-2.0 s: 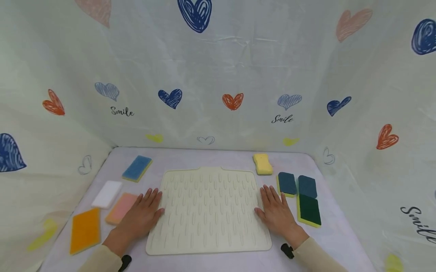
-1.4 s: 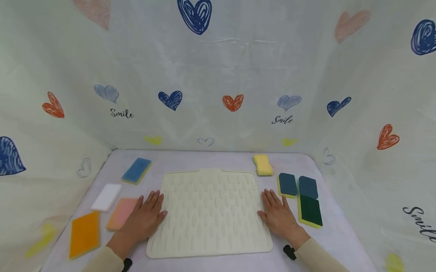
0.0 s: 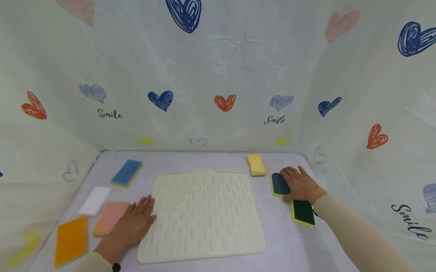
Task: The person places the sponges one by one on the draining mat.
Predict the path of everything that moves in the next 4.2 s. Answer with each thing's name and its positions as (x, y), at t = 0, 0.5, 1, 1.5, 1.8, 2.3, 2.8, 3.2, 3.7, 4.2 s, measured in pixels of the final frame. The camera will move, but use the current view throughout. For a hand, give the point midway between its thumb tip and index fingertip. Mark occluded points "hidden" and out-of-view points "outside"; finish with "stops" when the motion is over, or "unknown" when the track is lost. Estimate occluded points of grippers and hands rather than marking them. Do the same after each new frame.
blue-gray and yellow sponge: (280, 184) (279, 184) (273, 173) (242, 174) (228, 174) (208, 177) (181, 182) (168, 187) stops
right hand: (282, 186) (282, 186) (274, 175) (242, 174) (228, 176) (207, 178) (180, 183) (166, 187) stops

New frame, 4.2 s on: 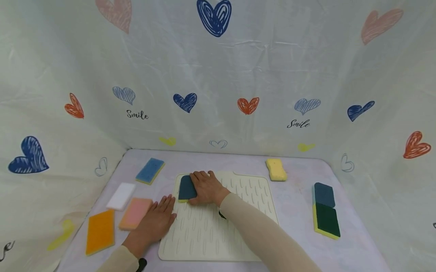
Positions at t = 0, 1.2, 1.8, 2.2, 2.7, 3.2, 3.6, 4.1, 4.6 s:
yellow contoured sponge: (276, 169) (276, 169) (276, 169) (276, 169) (276, 169) (276, 169) (277, 168) (279, 165) (279, 160)
right hand: (186, 188) (211, 181) (265, 167) (285, 163) (283, 166) (278, 170) (277, 170) (278, 167) (277, 162)

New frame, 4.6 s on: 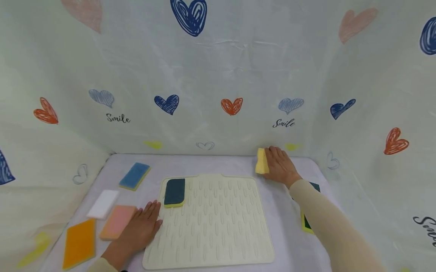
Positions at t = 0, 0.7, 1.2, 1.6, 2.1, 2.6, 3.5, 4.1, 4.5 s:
yellow contoured sponge: (263, 161) (256, 164) (241, 171) (225, 179) (208, 185) (202, 188) stops
right hand: (264, 162) (257, 164) (241, 172) (224, 180) (207, 186) (200, 189) stops

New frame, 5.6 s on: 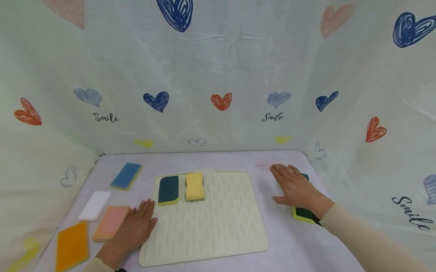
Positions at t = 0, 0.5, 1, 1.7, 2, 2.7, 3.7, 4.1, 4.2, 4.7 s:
dark green and yellow sponge: (303, 212) (303, 212) (303, 212) (302, 205) (301, 205) (290, 193) (256, 177) (243, 178) (239, 177) (230, 177)
right hand: (271, 184) (300, 201) (304, 209) (301, 209) (302, 210) (292, 196) (256, 179) (243, 179) (238, 179) (229, 179)

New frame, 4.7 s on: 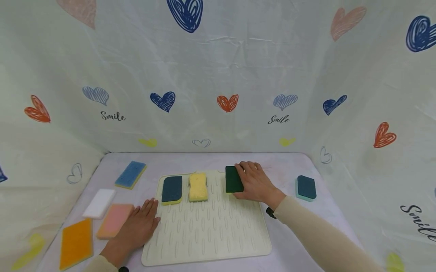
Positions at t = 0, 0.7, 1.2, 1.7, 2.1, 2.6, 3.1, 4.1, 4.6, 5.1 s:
dark green and yellow sponge: (235, 179) (227, 182) (225, 184) stops
right hand: (233, 181) (225, 184) (222, 185) (221, 185) (221, 185) (220, 185) (224, 183) (304, 185) (306, 188) (307, 190)

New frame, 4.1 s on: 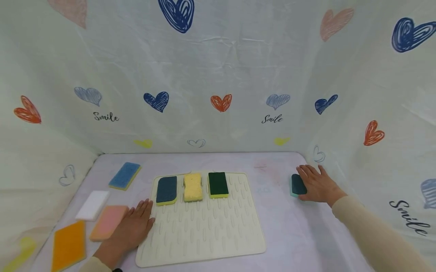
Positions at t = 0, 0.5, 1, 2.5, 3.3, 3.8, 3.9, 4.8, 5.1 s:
blue-gray and teal sponge: (299, 186) (299, 186) (299, 185) (271, 174) (246, 182) (240, 183) stops
right hand: (298, 184) (299, 187) (300, 188) (271, 175) (244, 183) (238, 185) stops

